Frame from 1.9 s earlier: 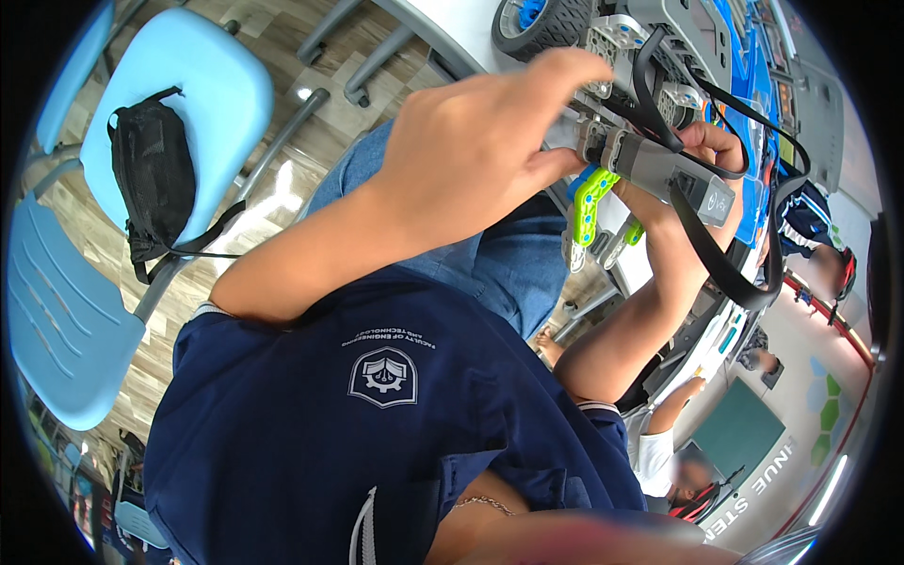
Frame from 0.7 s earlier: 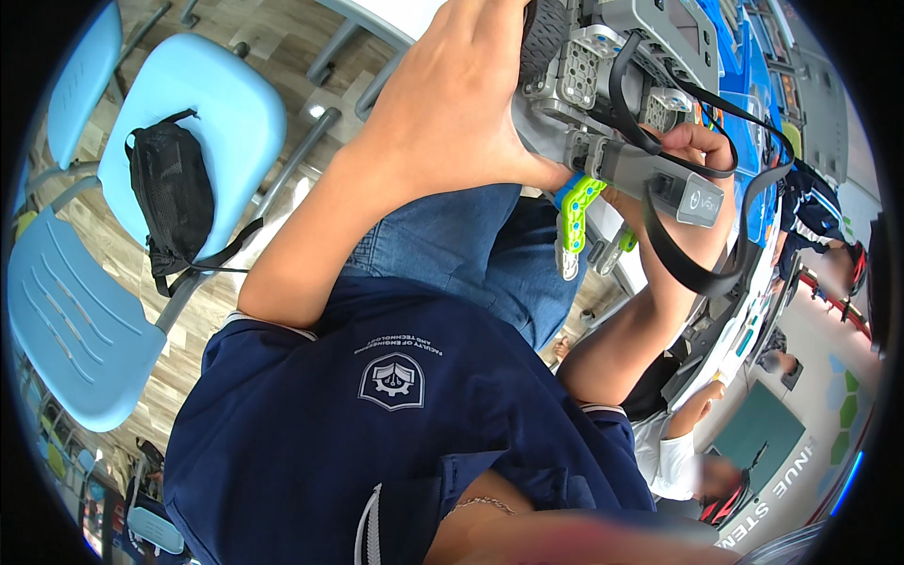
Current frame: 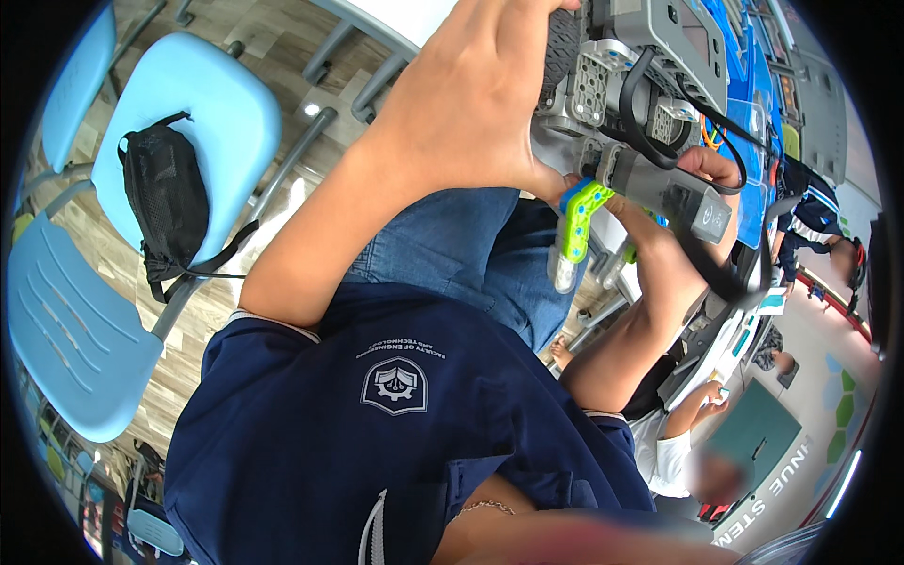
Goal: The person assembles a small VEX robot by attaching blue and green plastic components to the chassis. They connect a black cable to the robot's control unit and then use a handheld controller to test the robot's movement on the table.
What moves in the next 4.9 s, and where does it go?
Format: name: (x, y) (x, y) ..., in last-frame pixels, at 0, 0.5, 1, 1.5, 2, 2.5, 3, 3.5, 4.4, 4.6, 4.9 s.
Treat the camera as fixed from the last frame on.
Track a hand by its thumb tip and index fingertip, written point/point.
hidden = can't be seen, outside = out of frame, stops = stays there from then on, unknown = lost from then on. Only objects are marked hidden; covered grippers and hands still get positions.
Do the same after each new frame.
grey VEX robot with green claw: (629, 99) (606, 113) (598, 56) (583, 49) (589, 50) (588, 56) (590, 51) (588, 70) (612, 71) (610, 71) (617, 75)
left hand: (571, 176)/outside (531, 146)/outside (529, 148)/outside (524, 142)/outside (527, 144)/outside (531, 141)/outside (531, 142)/outside (536, 150)/outside (532, 165)/(532, 23) stops
right hand: (600, 193)/(677, 154) (676, 213)/(726, 161) (586, 136)/(696, 78) (593, 134)/(668, 70) (557, 156)/(667, 64) (572, 162)/(678, 71) (572, 152)/(666, 74) (574, 166)/(667, 72) (736, 51)/(727, 11) (738, 52)/(728, 13) (750, 65)/(736, 21)

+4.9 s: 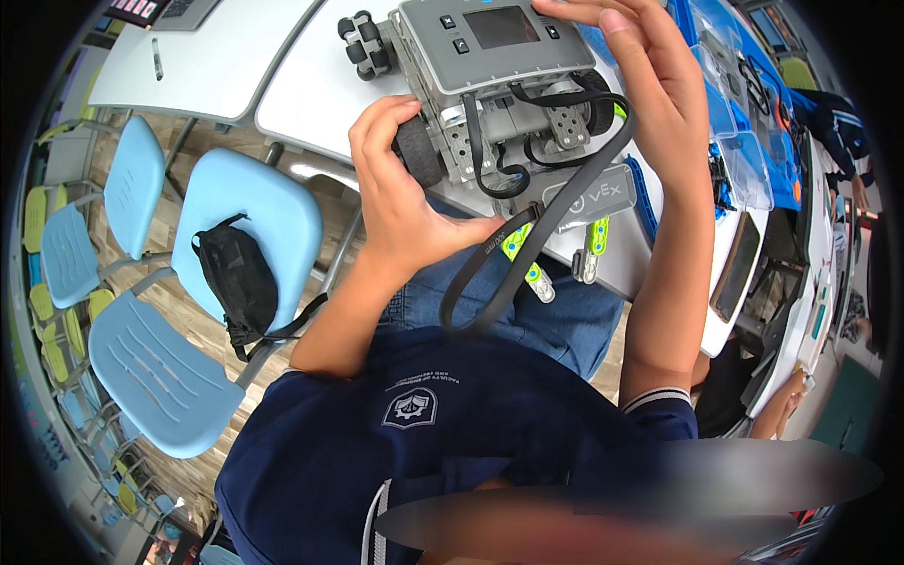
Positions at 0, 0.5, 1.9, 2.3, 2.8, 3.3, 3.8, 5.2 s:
grey VEX robot with green claw: (497, 110) (497, 112) (536, 153) (534, 147) (535, 150) (520, 140) (525, 143) (519, 151)
left hand: (497, 204)/(413, 105) (518, 196)/(426, 116) (549, 256)/(536, 224) (549, 251)/(537, 223) (555, 258)/(542, 227) (522, 244)/(511, 222) (470, 165)/(477, 117) (448, 183)/outside
right hand: (604, 14)/outside (652, 188)/(666, 135) (643, 228)/(686, 202) (642, 221)/(685, 193) (644, 221)/(706, 176) (632, 226)/(702, 170) (646, 238)/(705, 186) (690, 267)/(733, 241)

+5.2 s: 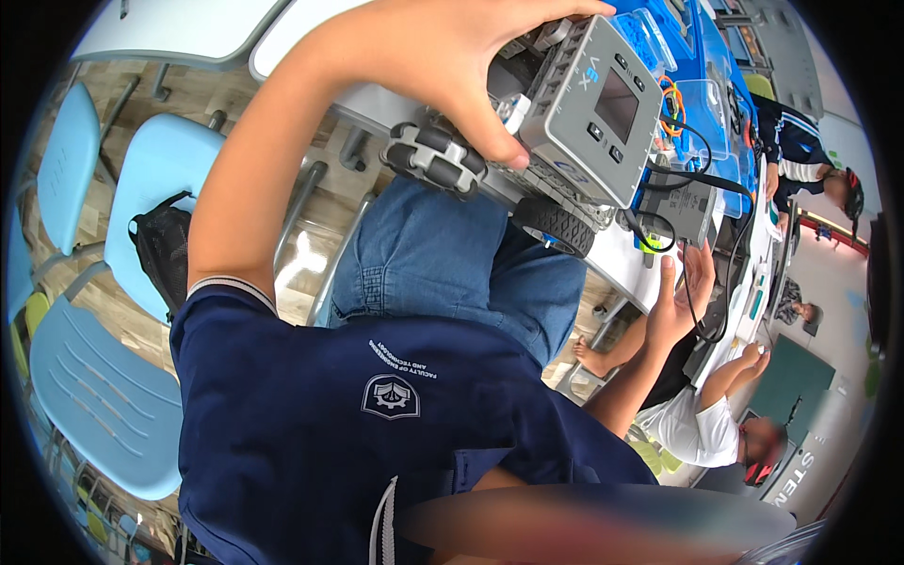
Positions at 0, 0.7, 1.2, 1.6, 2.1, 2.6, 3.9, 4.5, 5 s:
grey VEX robot with green claw: (572, 148) (564, 143) (551, 128) (578, 142) (560, 118) (548, 109) (543, 92) (543, 92) (518, 75)
left hand: (510, 171)/(619, 3) (510, 186)/outside (478, 127)/outside (490, 185)/outside (431, 132)/(573, 25) (431, 146)/outside (449, 138)/outside (470, 141)/outside (459, 104)/outside
right hand: (664, 257)/(702, 239) (663, 246)/(699, 228) (657, 252)/(693, 233) (668, 257)/(690, 243) (733, 241)/(751, 236) (715, 115)/(715, 108) (714, 74)/(710, 79) (696, 55)/(699, 59) (699, 39)/(700, 37)

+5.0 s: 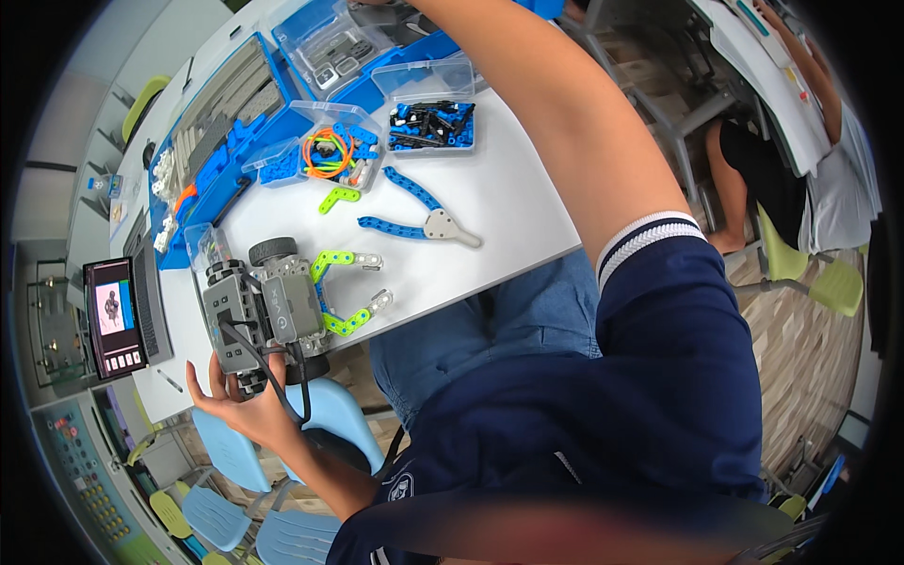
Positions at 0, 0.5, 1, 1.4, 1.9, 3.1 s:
grey VEX robot with green claw: (266, 311) (261, 314) (269, 317) (270, 332) (277, 305) (271, 298)
left hand: (268, 350)/(189, 360) (259, 350)/(186, 362) (276, 346)/(203, 373) (273, 364)/(206, 395) (267, 345)/(202, 362) (176, 276)/(181, 272)

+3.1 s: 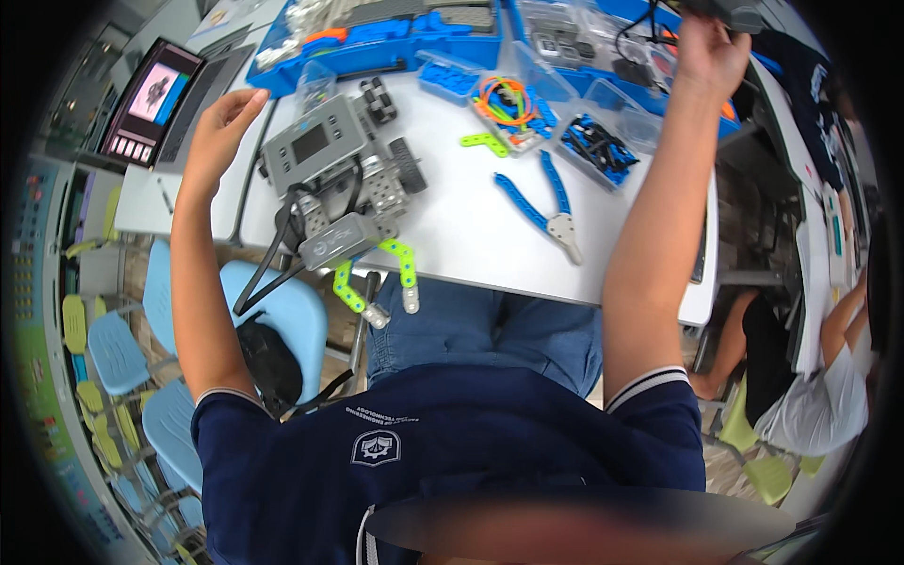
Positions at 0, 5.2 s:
left hand: (265, 95)/(265, 97) (284, 33)/(288, 12)

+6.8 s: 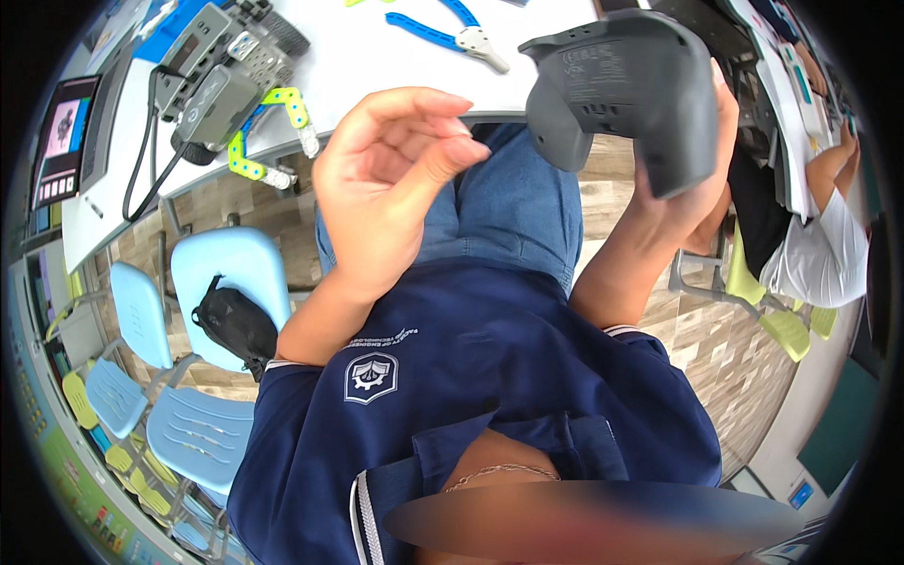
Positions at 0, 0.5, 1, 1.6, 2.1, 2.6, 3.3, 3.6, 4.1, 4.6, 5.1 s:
grey VEX handheld controller: (621, 88) (511, 104) (500, 61) (505, 35) (512, 42) (511, 42) (514, 48) (512, 38) (514, 38) (510, 41) (509, 47)
left hand: (460, 127)/(452, 73) (460, 122)/(479, 77) (486, 84)/(462, 54) (505, 41)/(447, 12) (512, 51)/(457, 15) (509, 51)/(457, 12) (517, 62)/(455, 22) (484, 51)/(450, 17) (460, 34)/(453, 21) (424, 26)/(449, 23) (430, 25)/(462, 31)
right hand: (709, 77)/(682, 33) (659, 80)/(660, 26) (566, 64)/(565, 20) (539, 55)/(575, 3) (544, 68)/(585, 10) (543, 68)/(581, 9) (547, 77)/(589, 18) (547, 66)/(583, 12) (559, 48)/(576, 10) (553, 48)/(566, 6) (581, 40)/(559, 7)

